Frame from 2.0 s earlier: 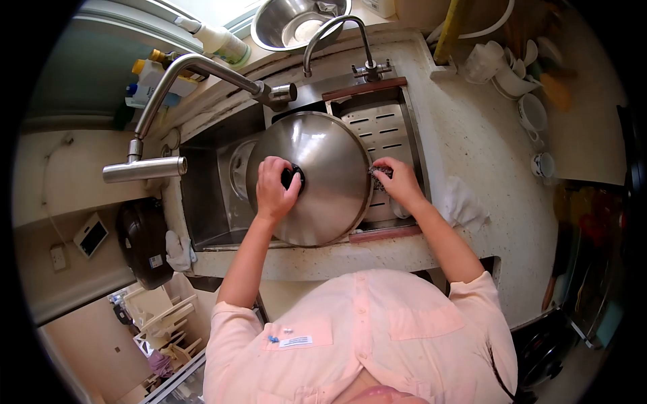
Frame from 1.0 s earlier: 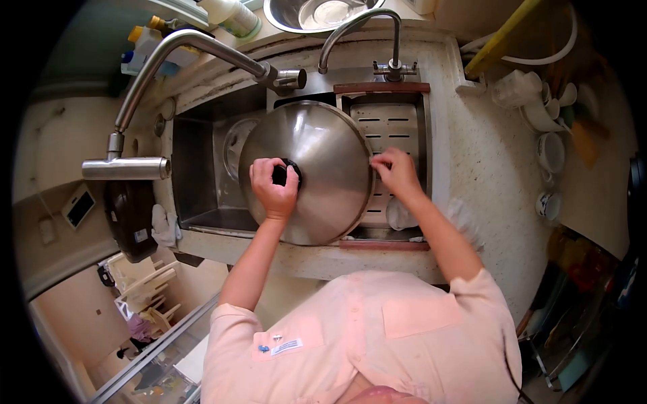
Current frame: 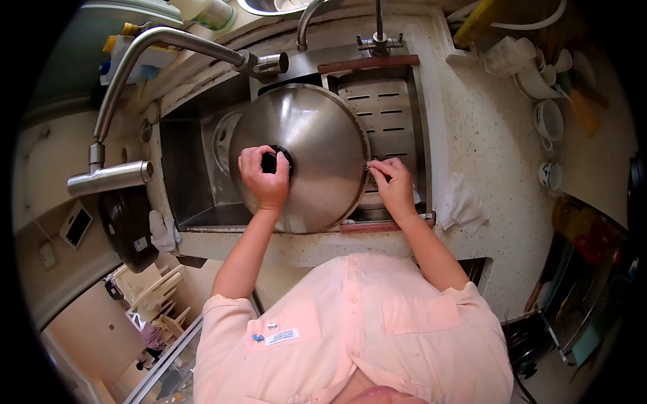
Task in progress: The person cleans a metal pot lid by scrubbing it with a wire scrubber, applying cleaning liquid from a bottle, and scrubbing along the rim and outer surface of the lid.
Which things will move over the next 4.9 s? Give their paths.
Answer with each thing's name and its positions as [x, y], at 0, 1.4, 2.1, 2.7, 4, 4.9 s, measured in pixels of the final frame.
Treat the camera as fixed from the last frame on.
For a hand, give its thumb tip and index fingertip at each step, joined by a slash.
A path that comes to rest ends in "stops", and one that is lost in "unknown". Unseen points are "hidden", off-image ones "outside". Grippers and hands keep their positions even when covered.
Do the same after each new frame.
steel wire scrubber: [376, 170] [349, 97] [386, 165] [377, 167] [358, 145] [330, 157]
right hand: [371, 168]/[370, 163] [344, 97]/[343, 95] [381, 165]/[385, 156] [368, 159]/[368, 155] [348, 147]/[350, 138] [323, 163]/[319, 155]

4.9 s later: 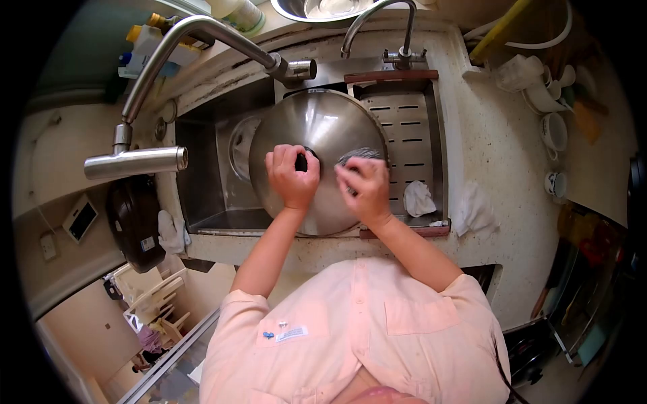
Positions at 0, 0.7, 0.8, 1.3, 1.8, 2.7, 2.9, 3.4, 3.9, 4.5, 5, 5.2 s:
steel wire scrubber: [358, 162] [400, 149] [397, 151] [393, 141] [376, 110] [394, 144] [396, 185] [395, 137] [391, 129] [389, 137] [394, 147] [384, 127]
right hand: [351, 168]/[348, 160] [393, 144]/[395, 139] [389, 146]/[391, 141] [381, 132]/[381, 126] [372, 113]/[372, 110] [387, 148]/[388, 141] [390, 172]/[391, 165] [384, 130]/[381, 128] [378, 125]/[377, 122] [382, 140]/[383, 136] [382, 141]/[382, 137] [377, 128]/[376, 123]

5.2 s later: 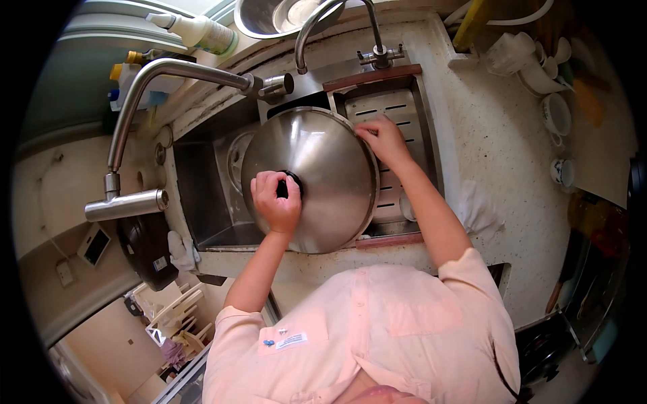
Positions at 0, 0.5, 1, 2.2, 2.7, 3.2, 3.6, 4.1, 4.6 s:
steel wire scrubber: [369, 132] [372, 138] [387, 177] [363, 158] [339, 110] [382, 148] [372, 129] [377, 148] [366, 134]
right hand: [362, 135]/[361, 130] [361, 134]/[359, 131] [376, 172]/[377, 167] [354, 150]/[354, 147] [330, 116]/[332, 113] [369, 151]/[371, 148] [361, 136]/[363, 134] [370, 147]/[368, 143] [362, 132]/[358, 130]

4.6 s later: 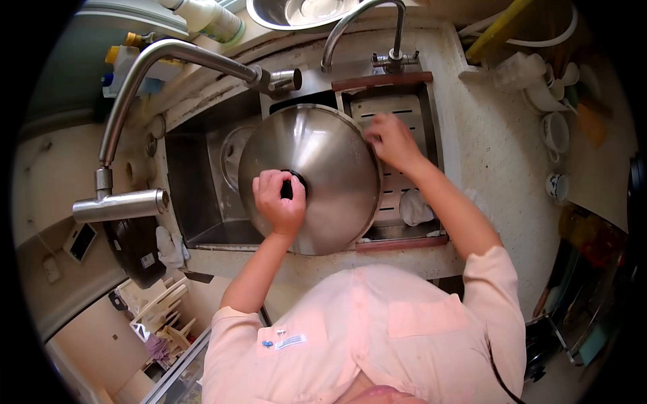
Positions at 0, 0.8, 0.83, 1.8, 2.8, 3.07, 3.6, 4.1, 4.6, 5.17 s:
large metal pot lid with black knob: [309, 180] [311, 183] [311, 183] [314, 196] [316, 188] [317, 186] [319, 184] [317, 183] [315, 180] [311, 179]
steel wire scrubber: [374, 137] [387, 184] [385, 175] [413, 216] [374, 183] [378, 181] [392, 182] [386, 148] [393, 177] [392, 175]
right hand: [370, 136]/[366, 133] [384, 176]/[381, 171] [383, 167]/[380, 162] [405, 211]/[408, 205] [368, 179]/[369, 174] [371, 178]/[371, 174] [382, 174]/[383, 172] [379, 152]/[379, 149] [386, 158]/[382, 153] [383, 175]/[384, 171]

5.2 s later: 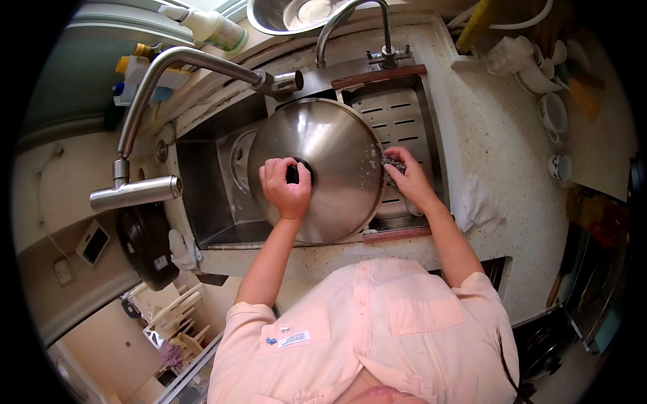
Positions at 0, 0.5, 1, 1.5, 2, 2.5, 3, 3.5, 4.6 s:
steel wire scrubber: [393, 165] [393, 171] [386, 141] [387, 148] [378, 124] [368, 116] [369, 115] [357, 106] [381, 129]
right hand: [385, 165]/[386, 161] [383, 166]/[383, 163] [381, 141]/[383, 138] [385, 152]/[384, 148] [373, 126]/[372, 124] [364, 119]/[363, 119] [363, 118]/[359, 115] [351, 107]/[350, 104] [373, 133]/[373, 127]

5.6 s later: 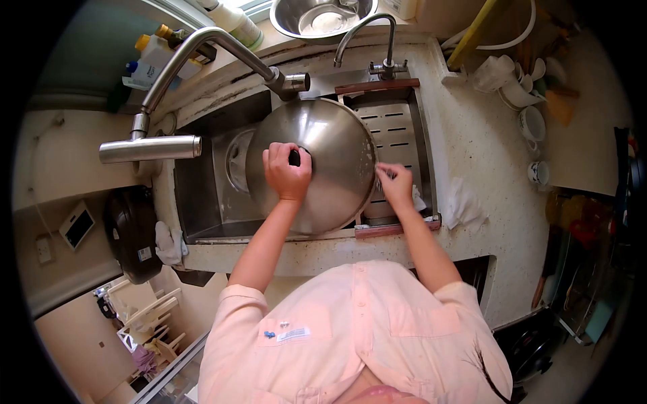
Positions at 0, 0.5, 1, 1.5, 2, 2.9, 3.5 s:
steel wire scrubber: [386, 174] [387, 165] [358, 156] [361, 128] [358, 113] [366, 190] [355, 155]
right hand: [377, 168]/[377, 162] [378, 166]/[382, 160] [355, 145]/[360, 146] [354, 131]/[355, 127] [353, 116]/[356, 114] [367, 193]/[367, 185] [345, 151]/[353, 156]

